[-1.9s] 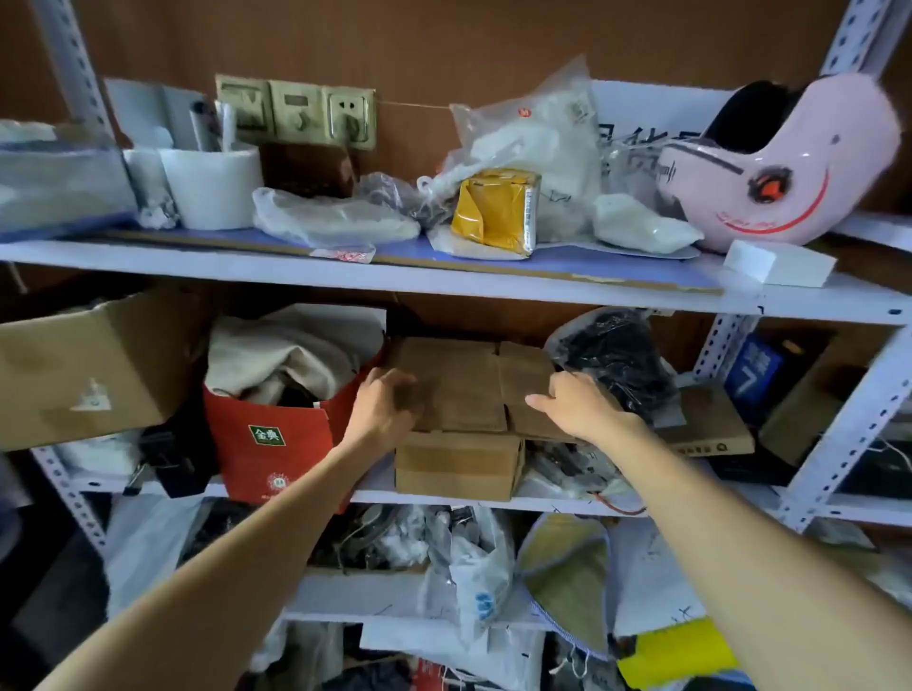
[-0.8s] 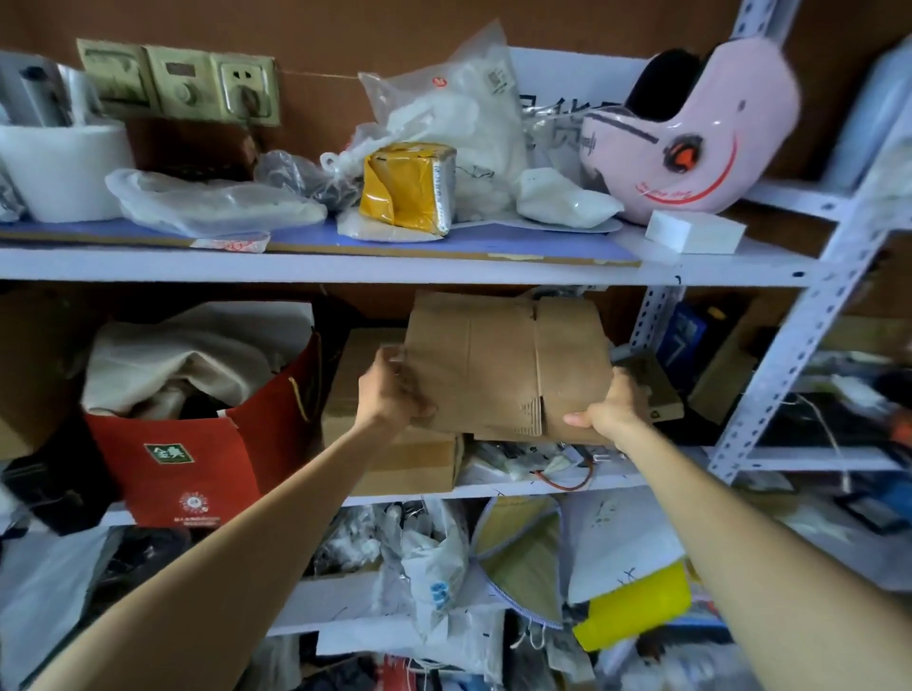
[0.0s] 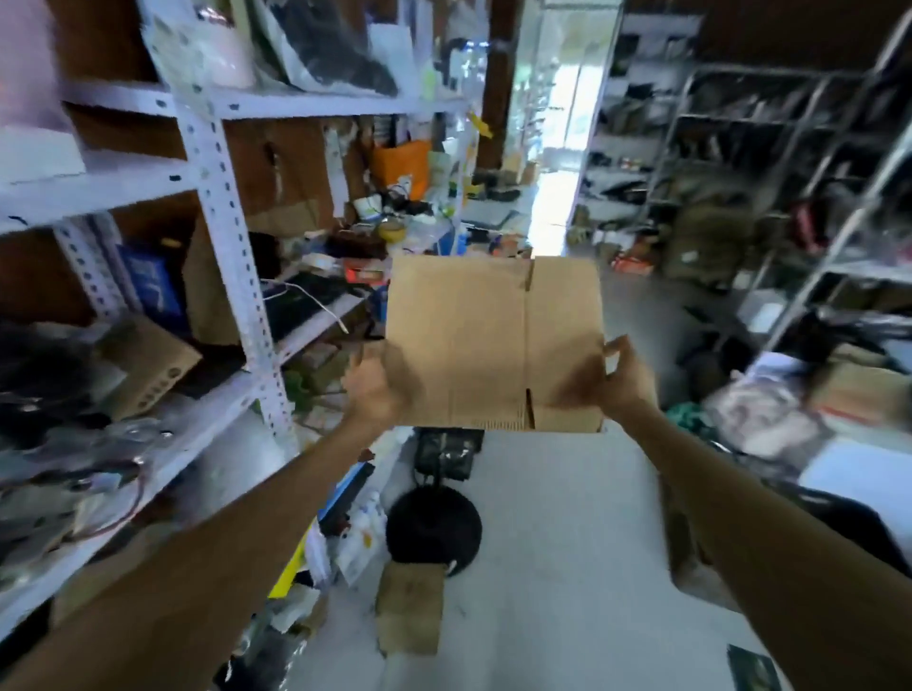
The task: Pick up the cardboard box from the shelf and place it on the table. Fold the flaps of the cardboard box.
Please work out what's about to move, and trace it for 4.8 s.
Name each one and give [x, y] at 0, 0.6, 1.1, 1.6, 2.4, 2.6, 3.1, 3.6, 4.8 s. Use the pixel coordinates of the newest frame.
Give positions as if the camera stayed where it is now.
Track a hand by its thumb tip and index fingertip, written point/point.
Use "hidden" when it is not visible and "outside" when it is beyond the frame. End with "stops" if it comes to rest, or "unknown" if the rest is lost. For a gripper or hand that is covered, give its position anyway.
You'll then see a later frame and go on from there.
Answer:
brown cardboard box: [494, 343] outside outside outside outside outside outside outside outside
left hand: [395, 375]/[392, 364] outside/[886, 441] outside outside outside outside outside outside outside
right hand: [586, 366]/[605, 354] outside outside outside outside outside outside outside outside

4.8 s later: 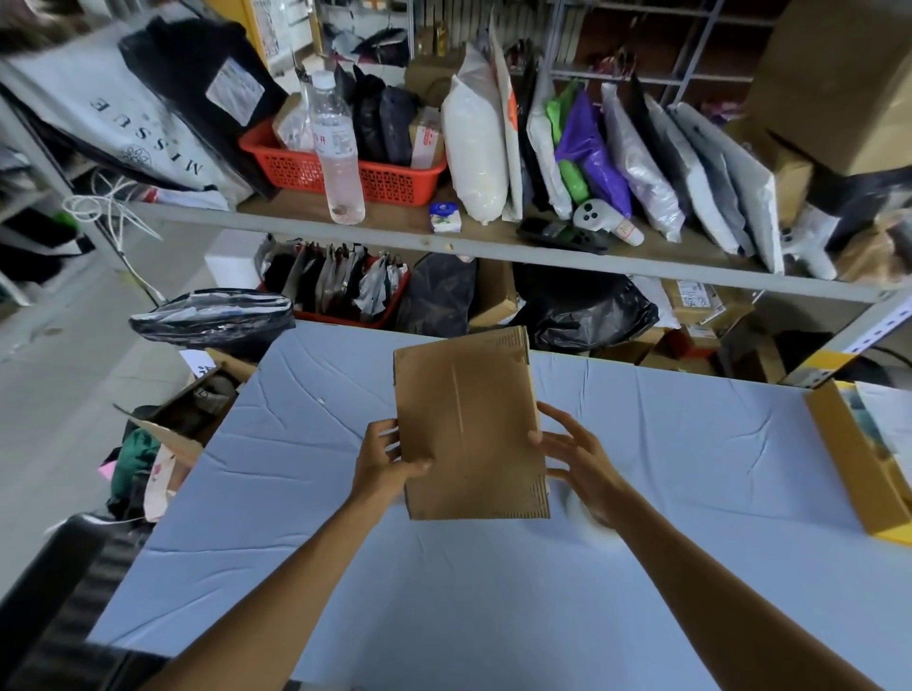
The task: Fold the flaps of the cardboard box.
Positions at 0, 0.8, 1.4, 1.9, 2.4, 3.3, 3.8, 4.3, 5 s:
brown cardboard box: [470, 426] [479, 437] [471, 432] [493, 438] stops
left hand: [434, 462]/[404, 423] [428, 429]/[399, 386] [424, 432]/[396, 389] [450, 431]/[440, 407] [436, 407]/[433, 409] [434, 422]/[429, 374] [446, 416]/[430, 395] [441, 417]/[439, 392] [446, 405]/[445, 395]
right hand: [527, 433]/[531, 405] [539, 427]/[539, 392] [534, 414]/[542, 367] [552, 417]/[545, 402] [551, 419]/[542, 417] [543, 428]/[557, 374] [552, 421]/[551, 413] [550, 425]/[553, 405] [551, 424]/[558, 417]

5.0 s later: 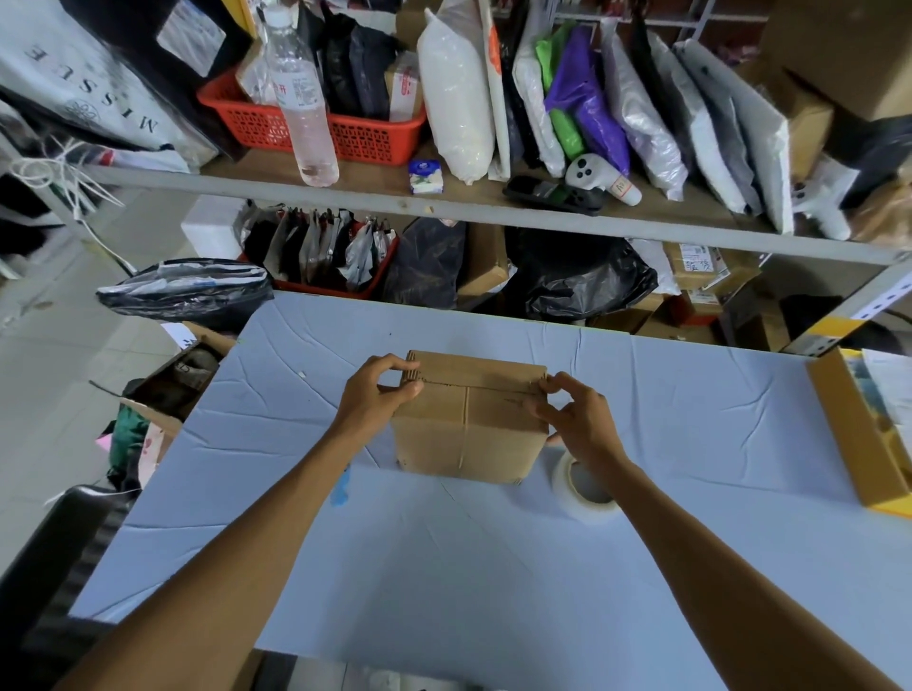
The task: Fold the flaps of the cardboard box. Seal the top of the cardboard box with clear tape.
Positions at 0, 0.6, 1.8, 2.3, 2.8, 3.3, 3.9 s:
roll of clear tape: [587, 486] [587, 486] [591, 474] [634, 314] [510, 349] [494, 363] [501, 385]
left hand: [421, 382]/[419, 371] [420, 366]/[425, 351] [440, 351]/[432, 317] [557, 304]/[553, 290] [474, 265]/[498, 259] [463, 290]/[465, 292] [449, 336]/[465, 333]
right hand: [533, 400]/[540, 393] [533, 380]/[543, 370] [607, 499]/[587, 470] [654, 374]/[634, 334] [581, 385]/[538, 368] [569, 397]/[522, 378] [511, 434]/[530, 381]

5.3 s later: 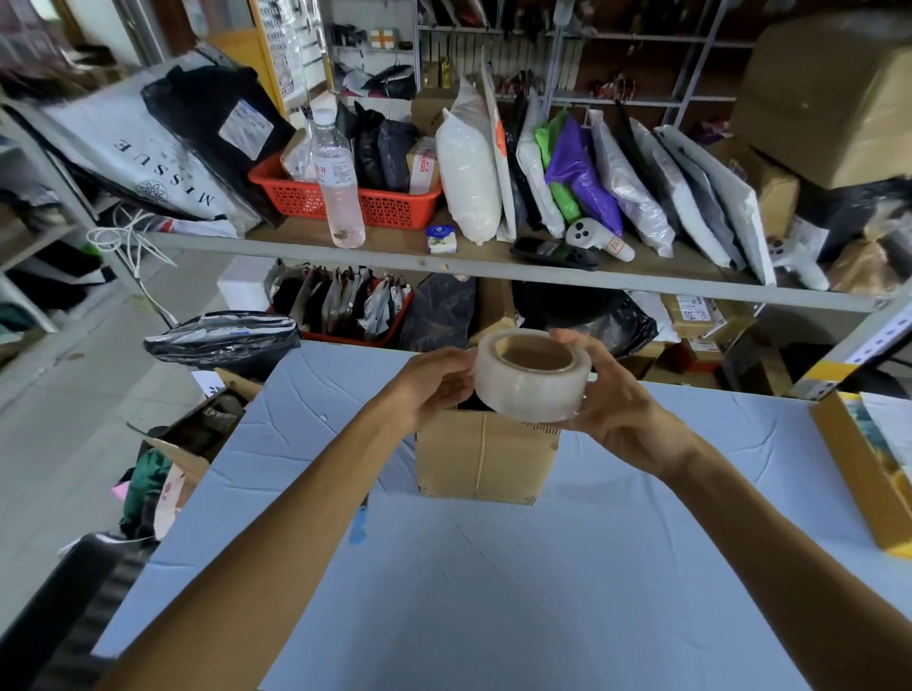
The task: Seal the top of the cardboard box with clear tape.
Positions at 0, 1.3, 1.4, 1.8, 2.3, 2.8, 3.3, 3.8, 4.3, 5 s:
roll of clear tape: [532, 376] [580, 393] [580, 391] [600, 386] [597, 398] [579, 415] [621, 435] [612, 434] [620, 424] [607, 424]
left hand: [477, 357]/[478, 362] [435, 334]/[429, 344] [430, 332]/[425, 340] [418, 332]/[416, 335] [414, 368]/[408, 364] [393, 373]/[389, 370] [420, 394]/[412, 395] [410, 391]/[401, 382] [410, 402]/[397, 392] [419, 408]/[402, 386]
right hand: [575, 428]/[550, 343] [547, 393]/[583, 392] [544, 396]/[583, 393] [551, 390]/[599, 386] [556, 406]/[591, 393] [562, 397]/[590, 412] [560, 402]/[603, 396] [562, 411]/[589, 405] [570, 409]/[604, 396] [552, 407]/[586, 393]

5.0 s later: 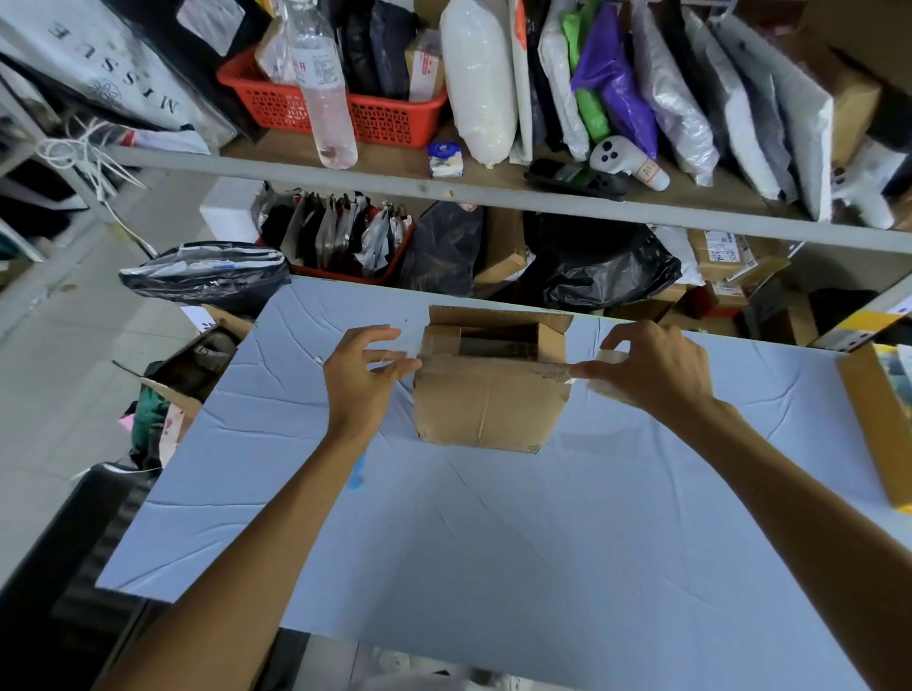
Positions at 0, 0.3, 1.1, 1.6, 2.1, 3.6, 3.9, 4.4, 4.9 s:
roll of clear tape: [627, 379] [626, 378] [628, 384] [623, 378] [639, 399] [624, 396] [622, 391] [616, 376] [618, 371]
left hand: [417, 357]/[398, 331] [411, 355]/[389, 331] [412, 351]/[409, 342] [419, 352]/[415, 351] [421, 354]/[416, 355] [429, 353]/[418, 361] [429, 347]/[422, 356] [425, 345]/[418, 356] [429, 342]/[425, 350]
right hand: [566, 359]/[605, 344] [569, 359]/[608, 345] [569, 363]/[608, 350] [570, 353]/[585, 330] [579, 363]/[585, 364] [579, 364]/[558, 356] [573, 359]/[551, 344] [565, 350]/[561, 305] [571, 354]/[561, 339]

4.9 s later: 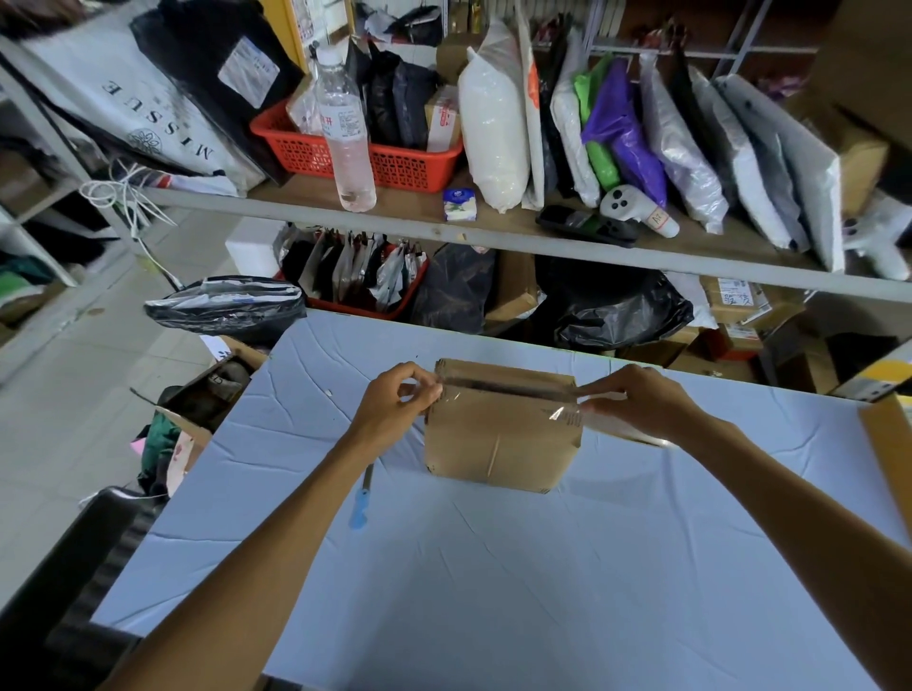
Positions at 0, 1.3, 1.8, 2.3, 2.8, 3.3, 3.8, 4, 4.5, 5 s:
roll of clear tape: [628, 419] [623, 419] [614, 425] [612, 427] [614, 434] [613, 435] [614, 437] [613, 437] [600, 434] [606, 441]
left hand: [438, 384]/[433, 391] [445, 359]/[429, 378] [444, 358]/[425, 377] [445, 357]/[423, 380] [436, 367]/[427, 370] [445, 368]/[437, 368] [468, 377]/[428, 371] [470, 379]/[427, 372] [465, 412]/[495, 407] [542, 438]/[545, 407]
right hand: [580, 401]/[570, 384] [569, 398]/[572, 385] [560, 387]/[585, 391] [560, 391]/[577, 398] [559, 396]/[577, 402] [559, 395]/[578, 403] [556, 407]/[576, 411] [546, 407]/[579, 418] [580, 422]/[581, 405] [582, 415]/[587, 412]

